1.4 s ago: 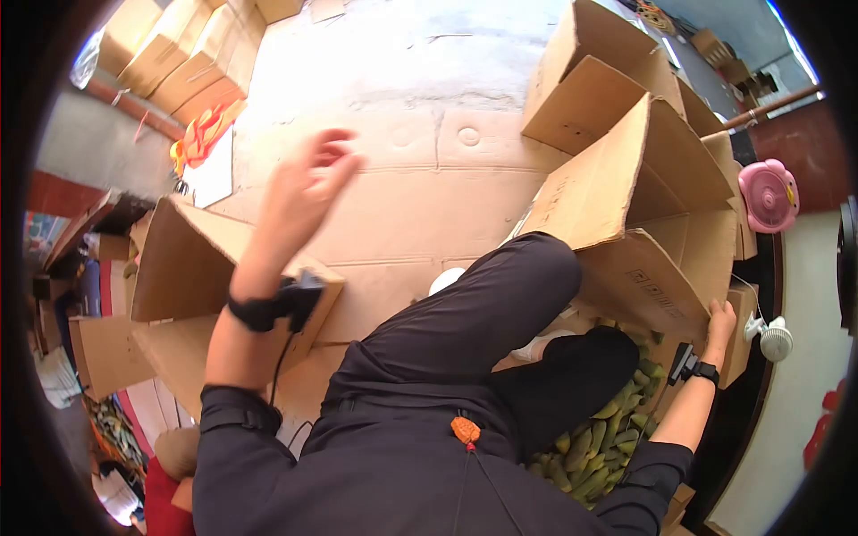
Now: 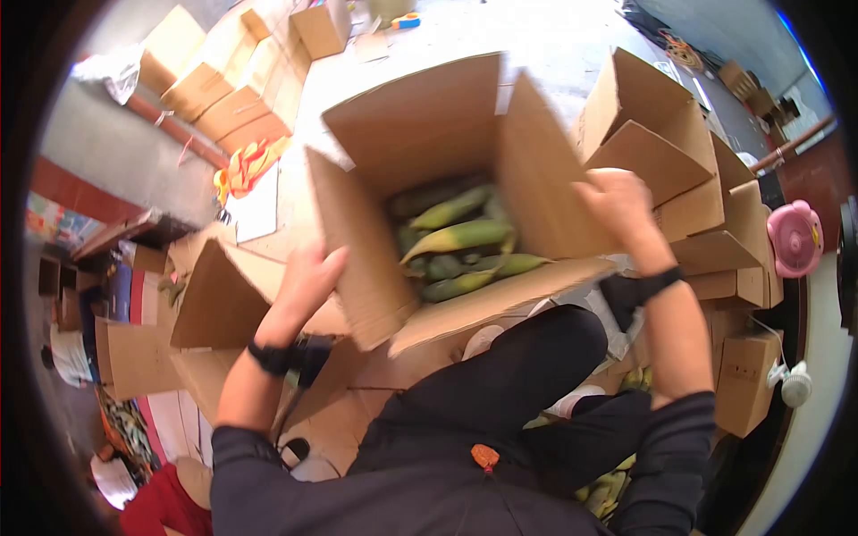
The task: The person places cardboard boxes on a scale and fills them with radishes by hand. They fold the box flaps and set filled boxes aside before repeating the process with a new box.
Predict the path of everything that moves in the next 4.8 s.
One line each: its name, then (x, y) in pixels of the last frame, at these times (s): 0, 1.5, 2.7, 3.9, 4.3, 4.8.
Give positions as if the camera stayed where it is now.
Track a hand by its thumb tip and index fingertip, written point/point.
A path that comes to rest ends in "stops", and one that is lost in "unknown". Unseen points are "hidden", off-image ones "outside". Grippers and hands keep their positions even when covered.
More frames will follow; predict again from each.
cardboard box filled with radishes: (449, 214) (356, 240) stops
left hand: (340, 250)/(337, 260) (584, 377)/(578, 377) (565, 383)/(559, 381) (568, 382)/(561, 382) (577, 372)/(570, 372) (566, 310)/(562, 307)
right hand: (580, 186)/(592, 189) (605, 358)/(601, 349) (580, 381)/(578, 376) (581, 384)/(577, 380) (582, 378)/(581, 374) (575, 376)/(573, 371)

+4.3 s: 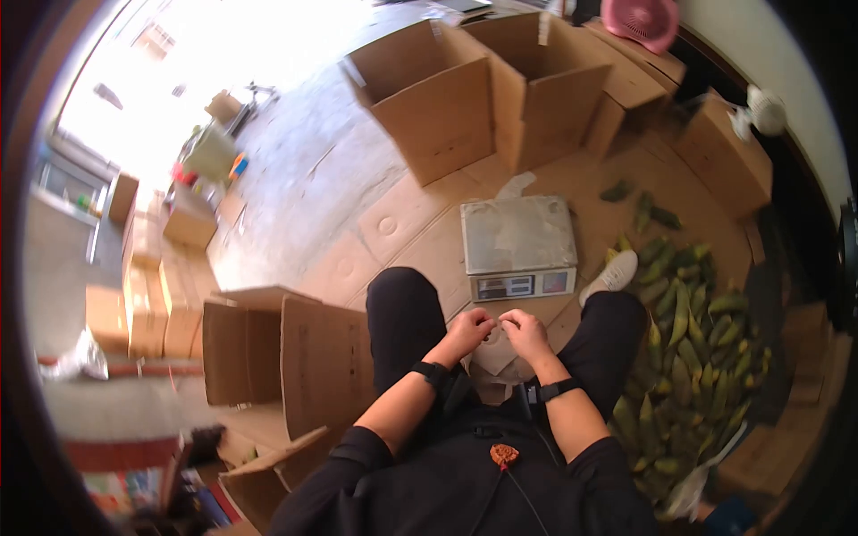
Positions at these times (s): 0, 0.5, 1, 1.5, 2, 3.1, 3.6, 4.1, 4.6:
cardboard box filled with radishes: (288, 362) (288, 362) (288, 362) (270, 363) (275, 376) (308, 412) (309, 416) (285, 412) (285, 412)
left hand: (494, 320)/(492, 324) (373, 303)/(373, 303) (292, 327)/(280, 319) (288, 354)/(284, 358) (304, 407)/(297, 406) (312, 495)/(319, 496) (306, 487)/(317, 494) (301, 375)/(285, 357) (372, 327)/(369, 321)

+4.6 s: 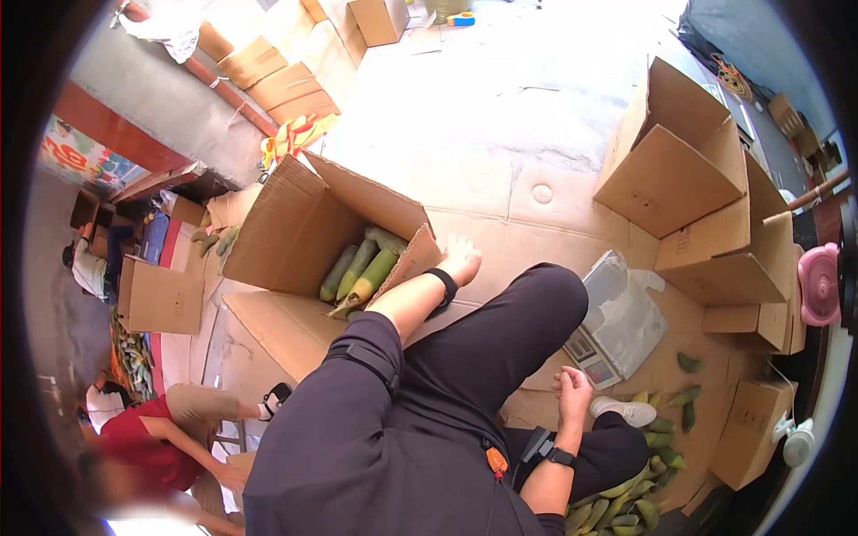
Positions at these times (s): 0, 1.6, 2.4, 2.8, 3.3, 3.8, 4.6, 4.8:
cardboard box filled with radishes: (338, 257) (316, 270) (315, 272) (317, 270) (316, 280) stops
left hand: (472, 264)/(473, 255) (439, 308)/(433, 302) (438, 310)/(433, 308) (452, 312)/(450, 309) (489, 302)/(491, 296) (577, 256)/(586, 258) (383, 177)/(385, 163) (287, 171)/(270, 151)

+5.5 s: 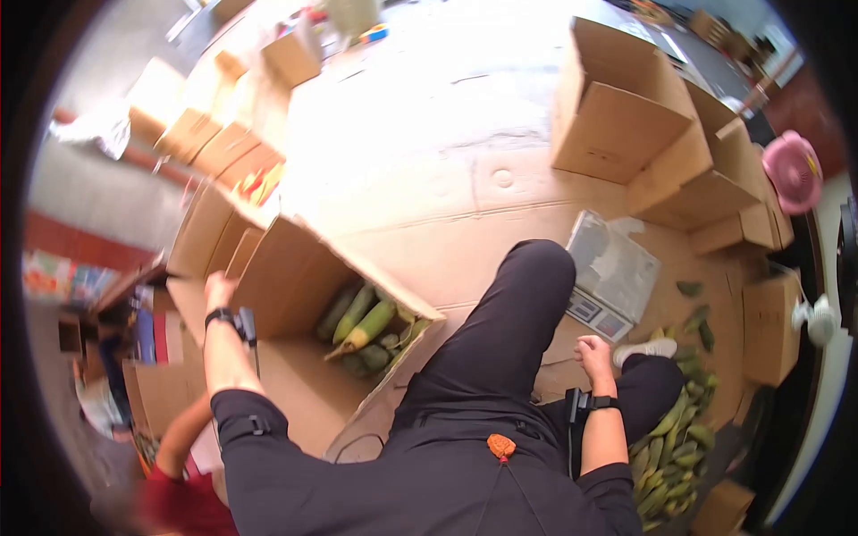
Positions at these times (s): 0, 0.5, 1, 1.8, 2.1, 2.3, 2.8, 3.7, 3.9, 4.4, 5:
open brown cardboard box: (214, 244) (265, 220) (294, 193) (786, 198) (798, 259) (776, 278) (736, 284) (758, 360) (753, 363) (740, 373) (729, 370)
left hand: (236, 277)/(229, 277) (252, 235)/(247, 232) (257, 182)/(257, 174) (627, 106)/(633, 85) (716, 231)/(726, 221) (721, 281)/(727, 276) (716, 311)/(715, 304) (675, 290)/(673, 284) (674, 291)/(673, 279) (672, 290)/(670, 279) (667, 283)/(672, 269)
right hand: (581, 342)/(579, 338) (576, 346)/(575, 343) (588, 328)/(584, 324) (573, 225)/(573, 209) (620, 263)/(617, 254) (627, 295)/(623, 287) (635, 312)/(633, 311) (614, 316)/(615, 311) (639, 332)/(638, 323) (678, 421)/(676, 414) (584, 446)/(582, 445)

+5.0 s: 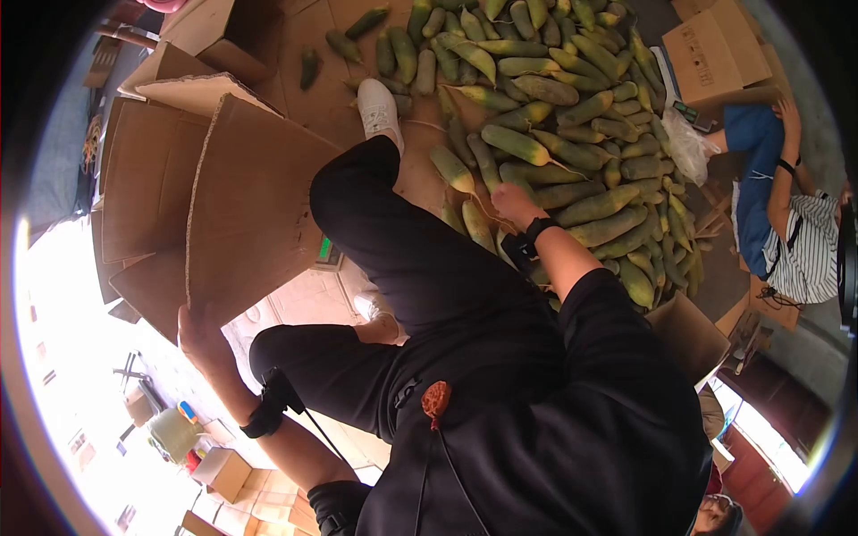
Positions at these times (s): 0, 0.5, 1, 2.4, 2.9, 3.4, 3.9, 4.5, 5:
open brown cardboard box: (214, 208) (220, 211) (222, 209) (220, 203) (220, 212) (215, 209) (218, 193) (201, 204) (186, 215)
long green radish: (517, 185) (517, 185) (517, 185) (517, 185) (517, 185) (517, 185) (517, 190) (496, 162) (203, 83)
right hand: (494, 205)/(495, 205) (520, 231)/(520, 228) (509, 263)/(513, 266) (529, 222)/(530, 227) (554, 252)/(556, 251) (537, 236)/(531, 227) (526, 237)/(519, 229) (505, 175)/(501, 155) (221, 99)/(202, 58)

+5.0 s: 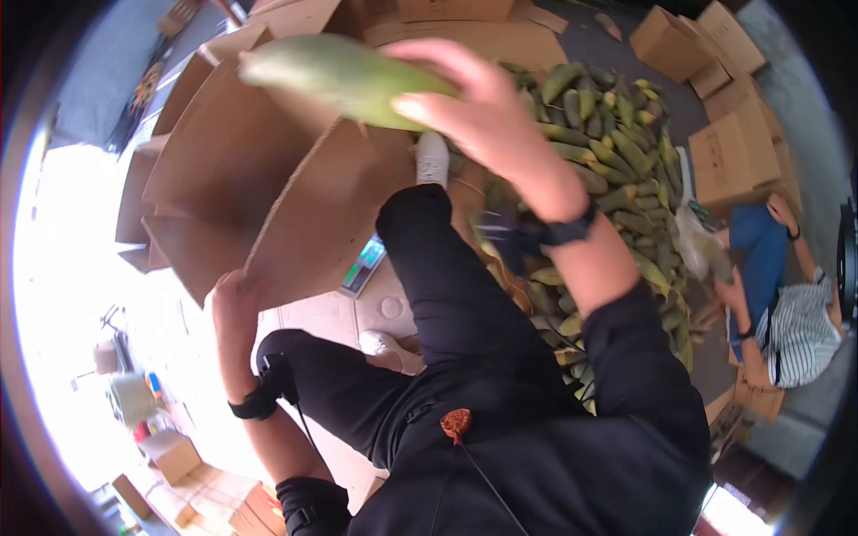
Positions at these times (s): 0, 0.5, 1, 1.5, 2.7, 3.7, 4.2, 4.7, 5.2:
open brown cardboard box: (268, 188) (280, 180) (290, 181) (296, 198) (292, 189) (280, 179) (261, 189) (285, 185) (294, 197)
curved green radish: (602, 278) (602, 278) (602, 278) (602, 278) (589, 291) (577, 199) (248, 106) hidden hidden
left hand: (259, 284)/(252, 283) (267, 273)/(259, 262) (265, 281)/(258, 268) (262, 276)/(256, 266) (262, 275)/(257, 271) (262, 282)/(255, 276) (262, 280)/(255, 280) (264, 277)/(257, 268) (264, 273)/(256, 270)
right hand: (407, 106)/(393, 64) (258, 211)/(250, 206) (252, 202)/(241, 199) (487, 175)/(479, 173) (614, 297)/(624, 273) (589, 217)/(605, 186) (283, 132)/(273, 66) (252, 229)/(247, 213) (433, 181)/(425, 178)

